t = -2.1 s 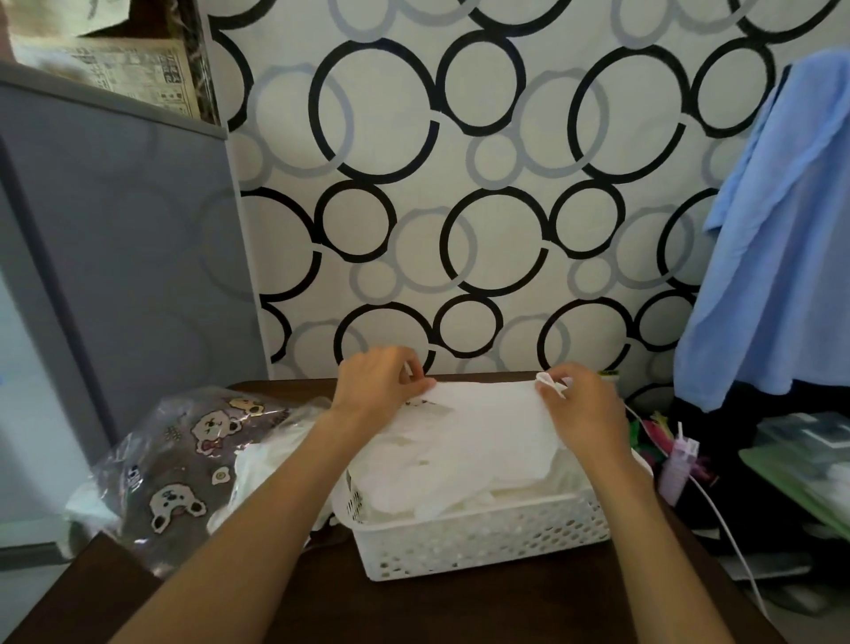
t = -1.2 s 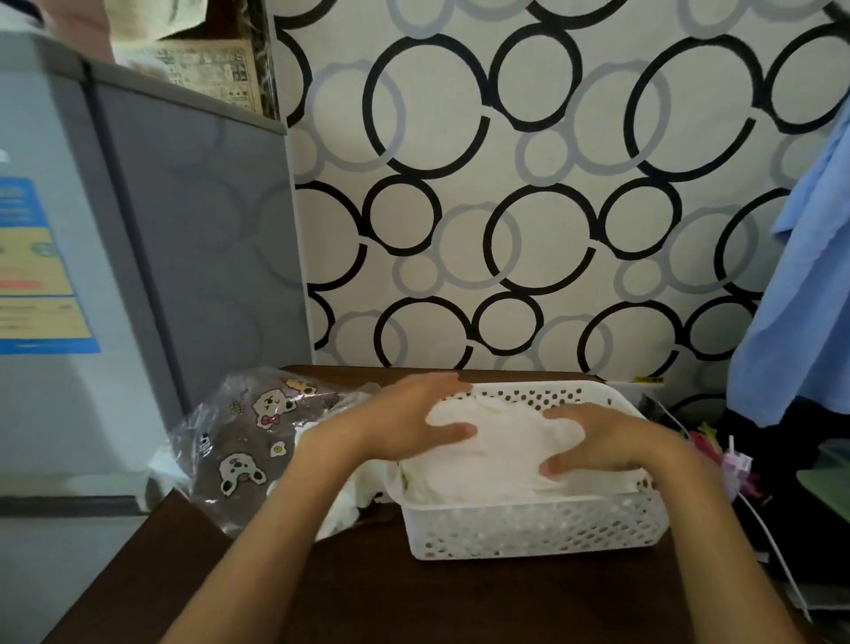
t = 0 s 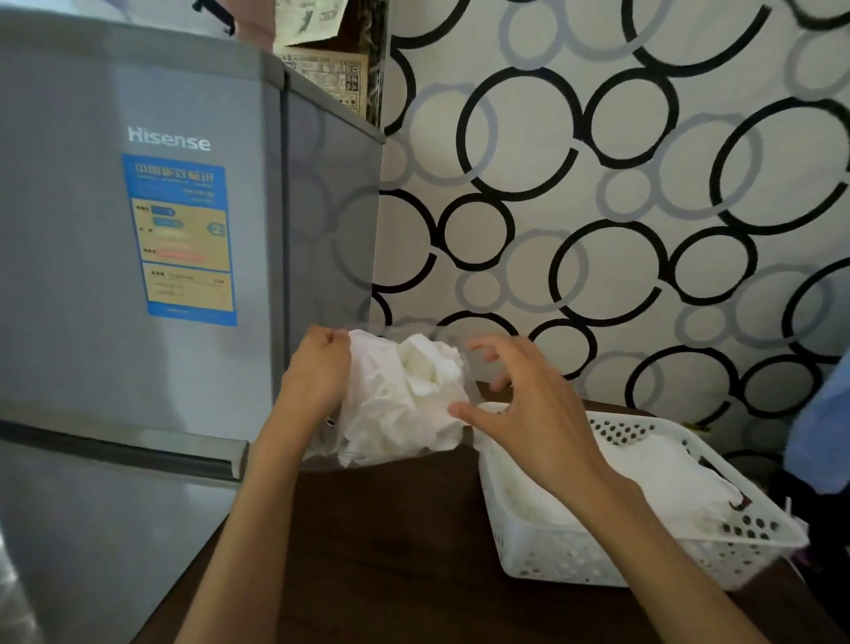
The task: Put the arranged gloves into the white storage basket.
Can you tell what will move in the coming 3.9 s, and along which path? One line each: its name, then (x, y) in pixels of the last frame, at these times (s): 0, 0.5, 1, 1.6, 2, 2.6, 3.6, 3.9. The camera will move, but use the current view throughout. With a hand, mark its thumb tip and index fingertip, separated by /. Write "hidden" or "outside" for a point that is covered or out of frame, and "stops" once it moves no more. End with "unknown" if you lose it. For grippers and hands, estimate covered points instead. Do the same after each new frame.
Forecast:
clear plastic bag with cartoon prints: (372, 405) (374, 434) (368, 425) (365, 439) (347, 432) stops
white glove: hidden (457, 384) (477, 365) (522, 326) (521, 446) (574, 440) (595, 444) (597, 417)
left hand: (332, 331)/(339, 345) (405, 355)/(406, 357) (429, 417)/(412, 351) (439, 423)/(424, 387) (498, 337)/(527, 391) (505, 355)/(528, 369) (516, 349)/(538, 353) (492, 351)/(488, 392)
right hand: (442, 405)/(457, 343) (490, 333)/(482, 334) (503, 306)/(518, 323) (542, 257)/(543, 267) (518, 331)/(508, 357) (596, 423)/(584, 393) (637, 401)/(618, 399) (625, 335)/(612, 345)

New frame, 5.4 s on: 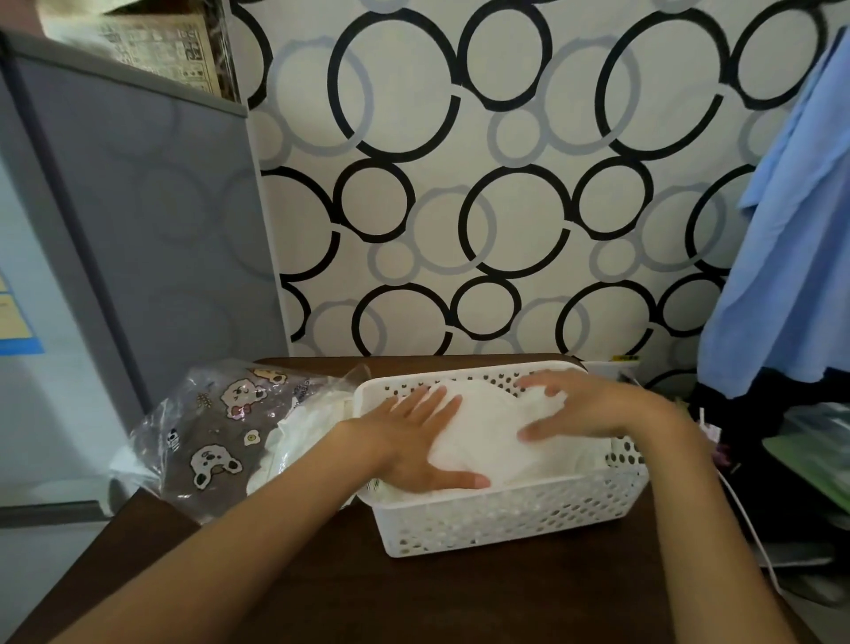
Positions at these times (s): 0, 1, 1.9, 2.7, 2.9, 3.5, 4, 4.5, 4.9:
clear plastic bag with cartoon prints: (232, 445) (254, 441) (230, 454) (218, 473) (202, 476) (210, 476) (226, 471) (216, 459) (216, 459)
white glove: (491, 436) (477, 452) stops
white glove: hidden hidden hidden (313, 416) (312, 418) (320, 416) (361, 380) (362, 362) (362, 365)
left hand: (476, 480)/(459, 392) (255, 397)/(255, 399) (242, 368)/(251, 373) (279, 432)/(291, 370) (300, 402)/(289, 401) (326, 439)/(293, 358) (309, 456)/(298, 378) (332, 356)/(337, 375) (356, 365)/(361, 350)
right hand: (516, 434)/(511, 386) (371, 408)/(361, 394) (259, 402)/(274, 398) (325, 353)/(354, 390) (326, 346)/(343, 368) (325, 361)/(345, 396) (363, 320)/(372, 332) (452, 295)/(385, 312) (447, 343)/(434, 314)

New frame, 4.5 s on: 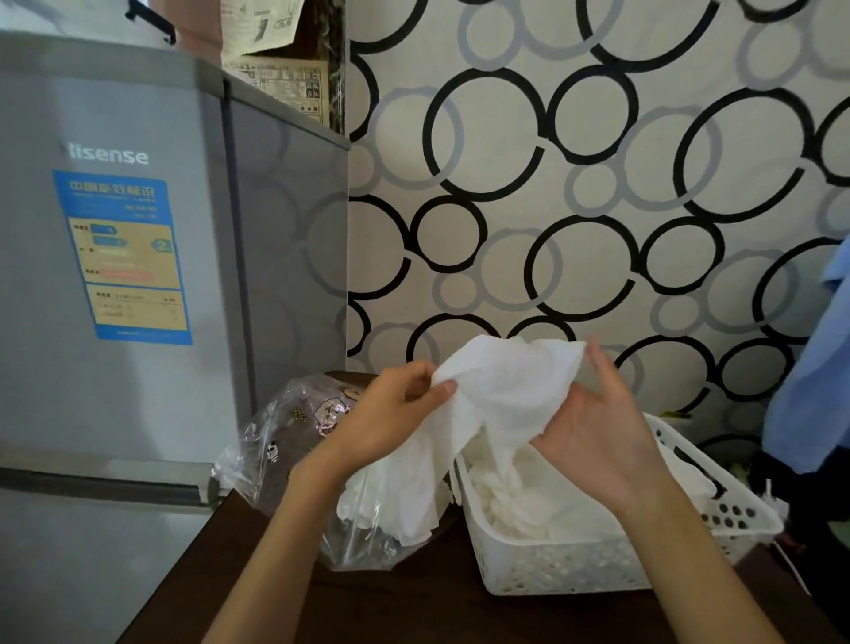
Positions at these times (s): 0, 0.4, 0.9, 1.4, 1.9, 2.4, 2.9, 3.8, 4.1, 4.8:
white glove: (498, 392) (512, 395) (547, 408) (556, 405) (582, 429) (599, 444) (590, 422) (565, 472) (574, 479) (581, 476)
left hand: (453, 381)/(450, 399) (488, 393)/(489, 380) (512, 363)/(514, 425) (506, 390)/(524, 399) (542, 461)/(546, 407) (444, 326)/(462, 358) (509, 370)/(500, 401) (553, 406)/(533, 403) (584, 409)/(556, 398) (547, 513)/(532, 431)
right hand: (579, 339)/(512, 347) (597, 386)/(555, 354) (607, 345)/(580, 351) (630, 332)/(613, 338) (626, 318)/(615, 344) (613, 324)/(622, 361) (621, 289)/(617, 337) (631, 409)/(642, 418) (646, 406)/(663, 391) (594, 508)/(590, 450)

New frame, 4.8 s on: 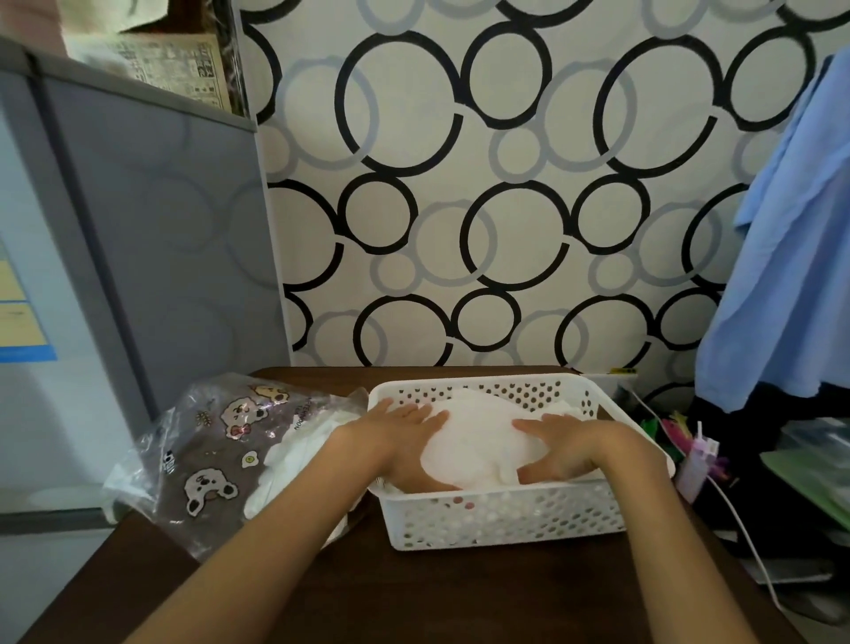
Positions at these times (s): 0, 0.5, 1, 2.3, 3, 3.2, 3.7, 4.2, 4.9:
clear plastic bag with cartoon prints: (232, 458) (238, 474) (214, 482) (228, 464) stops
white glove: (478, 445) (446, 459) (446, 459) (446, 459) (446, 459) (446, 459) (446, 459) (446, 459) hidden
white glove: hidden hidden (240, 474) (328, 432) (363, 428) (356, 450) (379, 401) (281, 356) (495, 427)
left hand: (457, 485)/(449, 404) (298, 437)/(297, 437) (248, 419)/(245, 419) (350, 351)/(357, 373) (382, 395)/(393, 370) (377, 368)/(386, 397) (345, 339)/(369, 351) (235, 290)/(268, 309) (475, 356)/(456, 369)
right hand: (508, 472)/(511, 416) (417, 421)/(394, 397) (261, 455)/(310, 425) (393, 358)/(373, 385) (407, 385)/(392, 367) (424, 336)/(414, 342) (486, 284)/(467, 296) (383, 289)/(365, 296) (573, 382)/(568, 383)

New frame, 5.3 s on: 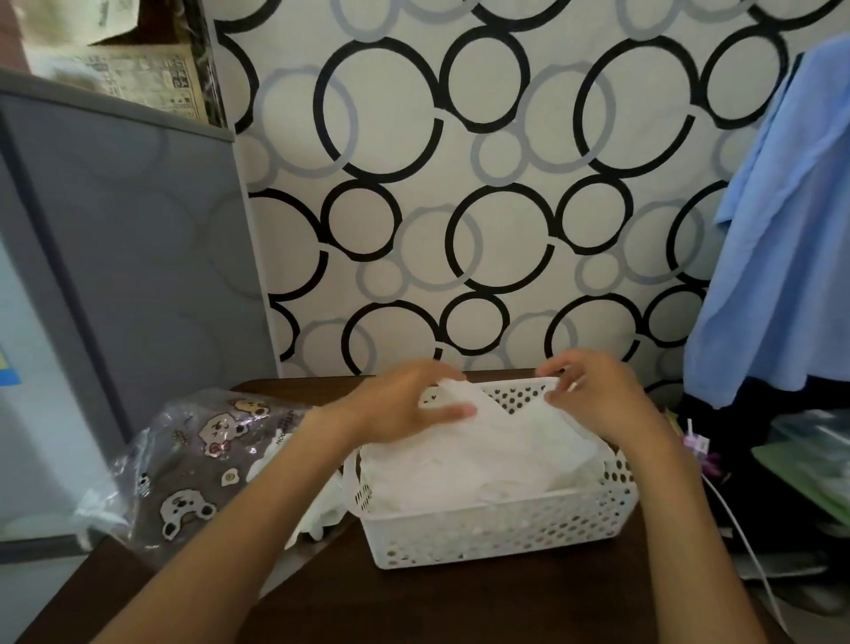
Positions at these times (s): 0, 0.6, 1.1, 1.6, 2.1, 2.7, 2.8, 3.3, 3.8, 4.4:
clear plastic bag with cartoon prints: (206, 481) (206, 481) (224, 489) (227, 480) (204, 490) (190, 483) (185, 484) (199, 479) (181, 490) (189, 500)
white glove: (485, 451) (461, 447) (444, 465) stops
white glove: hidden hidden hidden hidden (270, 460) (269, 447) (271, 424) (261, 417) (279, 368) (314, 382)
left hand: (476, 405)/(469, 370) (442, 419)/(438, 391) (256, 437)/(296, 442) (210, 420)/(258, 405) (263, 413)/(246, 447) (258, 451)/(258, 371) (270, 467)/(258, 371) (249, 433)/(236, 372) (253, 415)/(257, 404) (268, 375)/(304, 403)
right hand: (542, 392)/(534, 369) (514, 462)/(502, 403) (363, 430)/(346, 421) (308, 445)/(312, 436) (277, 400)/(268, 414) (281, 393)/(270, 406) (278, 370)/(260, 385) (245, 388)/(268, 384) (263, 331)/(263, 316) (295, 316)/(275, 327)

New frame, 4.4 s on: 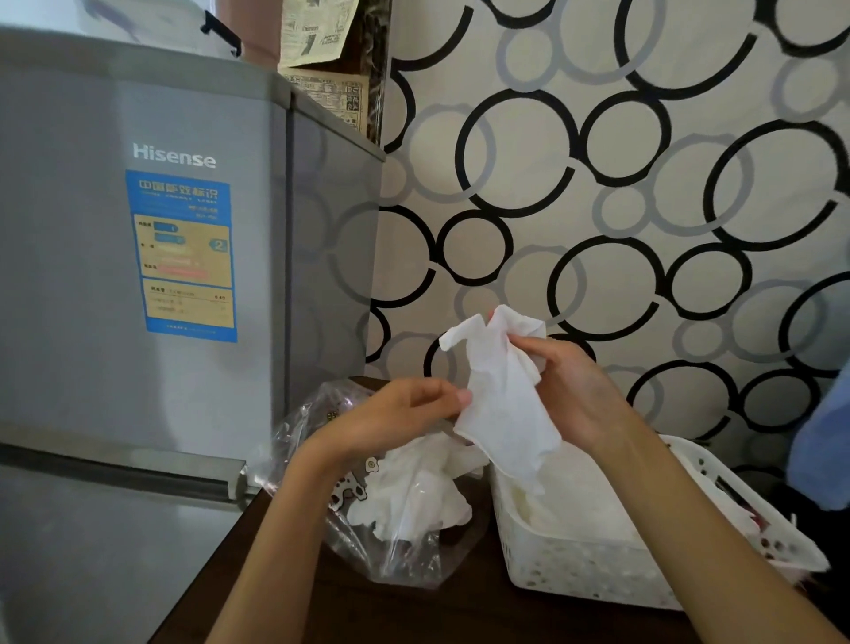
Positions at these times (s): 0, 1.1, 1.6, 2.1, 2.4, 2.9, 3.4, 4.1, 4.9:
white glove: (505, 396) (567, 439) (584, 433) (583, 433) (568, 378) (601, 405) (626, 478) (624, 496) (648, 489)
left hand: (466, 380)/(481, 412) (512, 381)/(515, 373) (552, 432)/(545, 409) (532, 388)/(538, 407) (461, 326)/(487, 336) (521, 318)/(508, 351) (601, 407)/(572, 393) (595, 539)/(586, 447) (403, 422)/(396, 434)
right hand: (497, 333)/(481, 339) (538, 412)/(529, 396) (581, 395)/(555, 384) (593, 374)/(580, 390) (607, 314)/(599, 324) (642, 347)/(631, 359) (704, 428)/(699, 439) (618, 522)/(625, 453) (508, 443)/(488, 434)

